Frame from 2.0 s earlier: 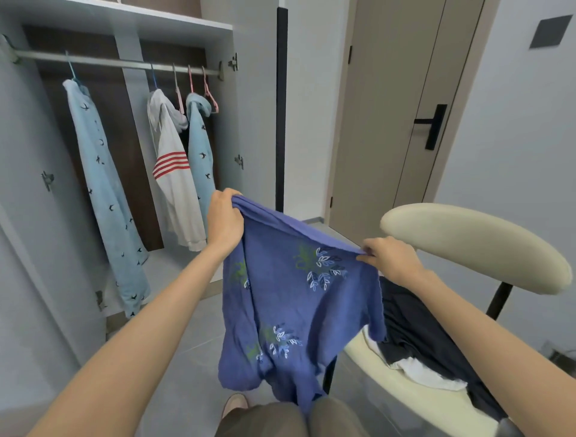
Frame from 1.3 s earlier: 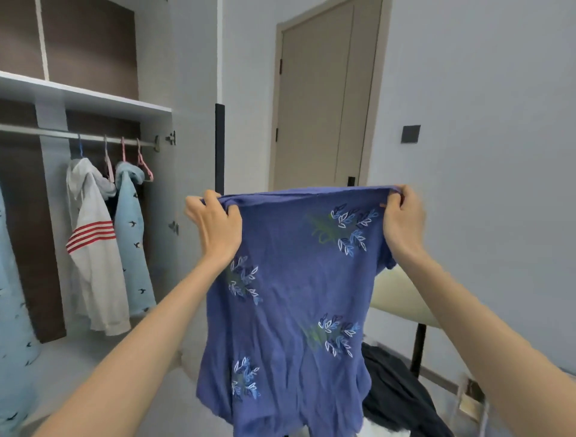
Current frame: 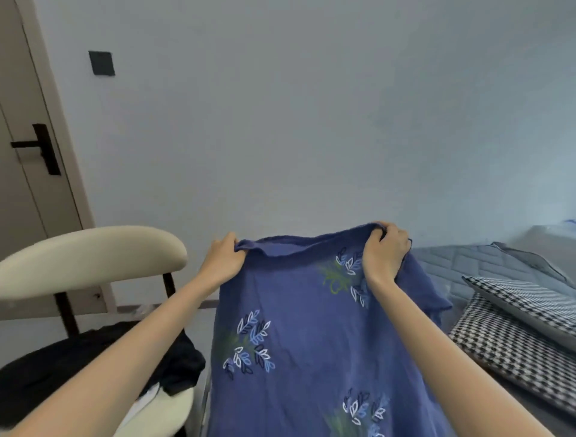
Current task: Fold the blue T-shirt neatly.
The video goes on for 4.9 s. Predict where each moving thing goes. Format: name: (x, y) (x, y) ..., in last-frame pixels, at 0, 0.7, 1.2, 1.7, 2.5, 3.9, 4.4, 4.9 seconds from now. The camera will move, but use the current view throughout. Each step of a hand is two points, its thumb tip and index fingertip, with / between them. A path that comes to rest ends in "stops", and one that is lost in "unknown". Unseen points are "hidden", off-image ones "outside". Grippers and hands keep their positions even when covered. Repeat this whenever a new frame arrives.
blue T-shirt with leaf print: (317, 360) (321, 353) (321, 402) (324, 422) (322, 422) (312, 420) (301, 417) (290, 420)
left hand: (236, 247)/(235, 253) (271, 268)/(268, 264) (293, 330)/(292, 314) (254, 416)/(251, 390) outside (174, 429)/(164, 431) (164, 425)/(160, 419) (175, 435)/(172, 436)
right hand: (382, 230)/(376, 224) (367, 266)/(363, 266) (330, 331)/(328, 320) (363, 420)/(366, 393) outside outside (204, 414)/(188, 428) (197, 402)/(197, 395)

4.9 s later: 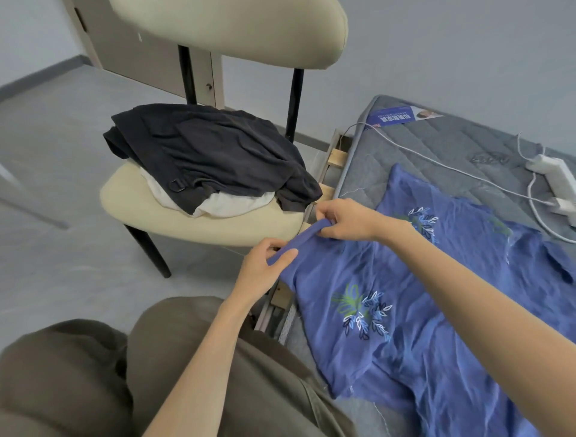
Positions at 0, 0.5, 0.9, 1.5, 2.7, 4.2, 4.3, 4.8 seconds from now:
blue T-shirt with leaf print: (445, 311) (449, 315) (450, 314) (458, 312) (461, 326) (454, 310) stops
left hand: (295, 250)/(290, 248) (278, 250)/(273, 264) (266, 248)/(273, 257) (296, 275)/(293, 285) (311, 267)/(307, 267) (317, 223)/(317, 231) (313, 233)/(314, 239) (298, 275)/(297, 291)
right hand: (322, 231)/(329, 225) (332, 226)/(334, 220) (326, 220)/(322, 220) (343, 317)/(354, 312) (380, 327)/(361, 321) (363, 261)/(363, 264) (360, 255)/(361, 259) (336, 233)/(336, 233)

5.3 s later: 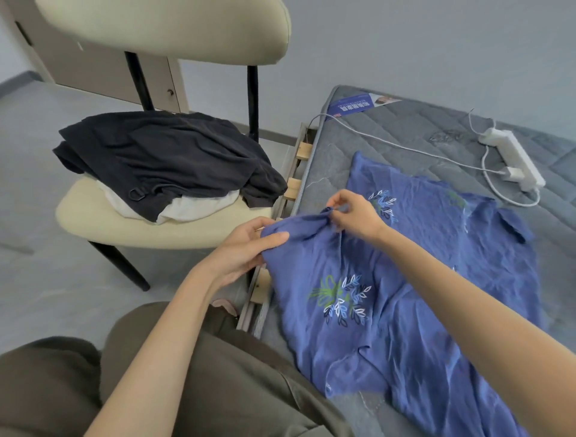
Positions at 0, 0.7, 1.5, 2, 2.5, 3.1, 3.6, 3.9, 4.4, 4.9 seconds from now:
blue T-shirt with leaf print: (423, 284) (436, 300) (425, 296) (427, 300) (426, 310) (432, 309) (430, 305) (428, 301) (438, 306) (441, 311)
left hand: (287, 234)/(286, 231) (387, 321)/(389, 312) (450, 371)/(453, 333) (464, 395)/(476, 364) outside/(531, 421) outside outside outside outside (505, 407)/(506, 411)
right hand: (336, 213)/(330, 209) (425, 263)/(413, 259) (504, 383)/(498, 387) outside outside/(571, 421) outside outside (572, 386)/outside outside (565, 339)/outside

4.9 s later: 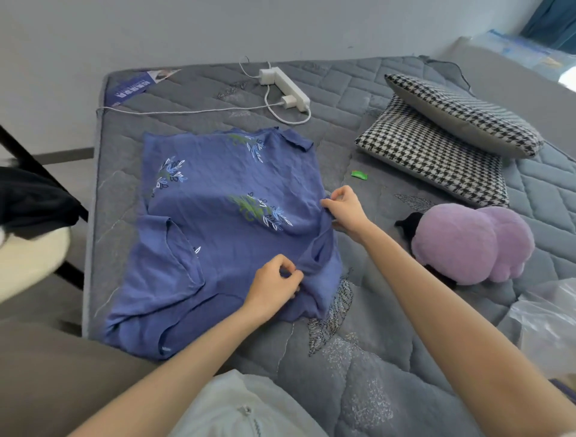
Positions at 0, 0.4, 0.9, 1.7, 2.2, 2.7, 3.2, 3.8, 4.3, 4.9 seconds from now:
blue T-shirt with leaf print: (234, 232) (221, 226) (227, 230) (226, 237) (224, 233) (229, 238) (229, 234) (225, 230) (236, 195) (232, 191)
left hand: (296, 273)/(293, 275) (237, 278)/(229, 287) (175, 359)/(197, 284) (151, 353)/(189, 286) (161, 310)/(160, 313) (165, 358)/(176, 283) (145, 303)/(177, 287) (145, 268)/(132, 283) (160, 176)/(167, 181) (148, 182)/(141, 190)
right hand: (323, 204)/(333, 200) (275, 222)/(269, 217) (281, 324)/(256, 297) (297, 337)/(281, 315) (292, 282)/(302, 303) (289, 338)/(271, 294) (306, 295)/(292, 292) (296, 271)/(294, 276) (291, 182)/(288, 185) (266, 193)/(264, 179)

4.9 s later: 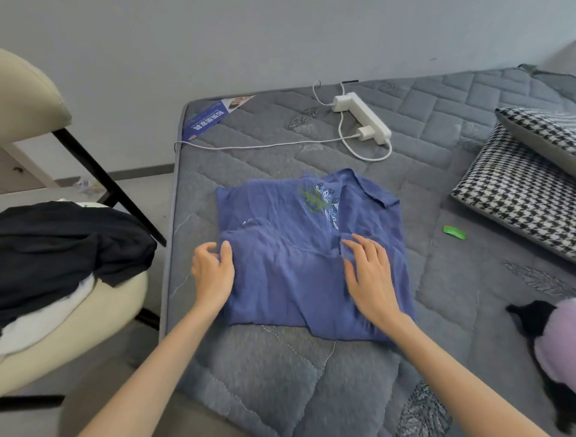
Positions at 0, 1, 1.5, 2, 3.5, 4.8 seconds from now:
blue T-shirt with leaf print: (311, 257) (306, 260) (308, 263) (308, 262) (313, 307) (312, 252)
left hand: (225, 244)/(218, 248) (218, 278)/(209, 295) (275, 320)/(271, 274) (229, 313)/(249, 278) (212, 285)/(210, 277) (304, 235)/(303, 211)
right hand: (349, 262)/(347, 244) (295, 249)/(295, 251) (293, 323)/(297, 279) (357, 327)/(339, 289) (415, 302)/(409, 297) (369, 259)/(375, 265)

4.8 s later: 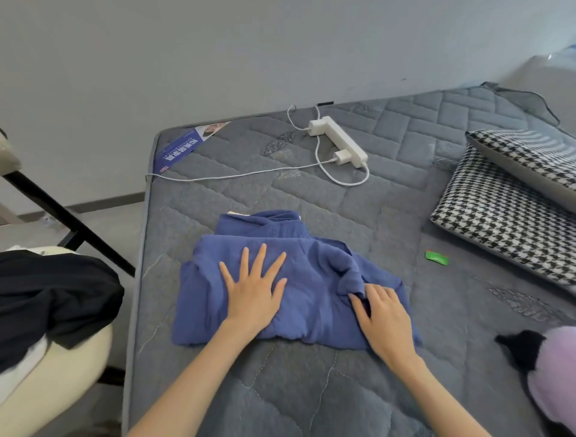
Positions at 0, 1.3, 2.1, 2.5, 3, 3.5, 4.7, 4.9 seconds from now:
blue T-shirt with leaf print: (292, 293) (294, 291) (294, 293) (293, 292) (253, 290) (255, 287) (251, 282) (222, 283)
left hand: (283, 275)/(281, 248) (202, 286)/(188, 280) (181, 307)/(174, 298) (273, 297)/(273, 270) (243, 298)/(247, 270) (289, 269)/(260, 266) (234, 286)/(238, 271) (177, 278)/(192, 270)
right hand: (353, 296)/(359, 303) (386, 273)/(404, 287) (400, 286)/(404, 301) (378, 279)/(380, 282) (278, 264)/(278, 252) (328, 275)/(328, 272) (286, 244)/(287, 251) (226, 245)/(224, 248)

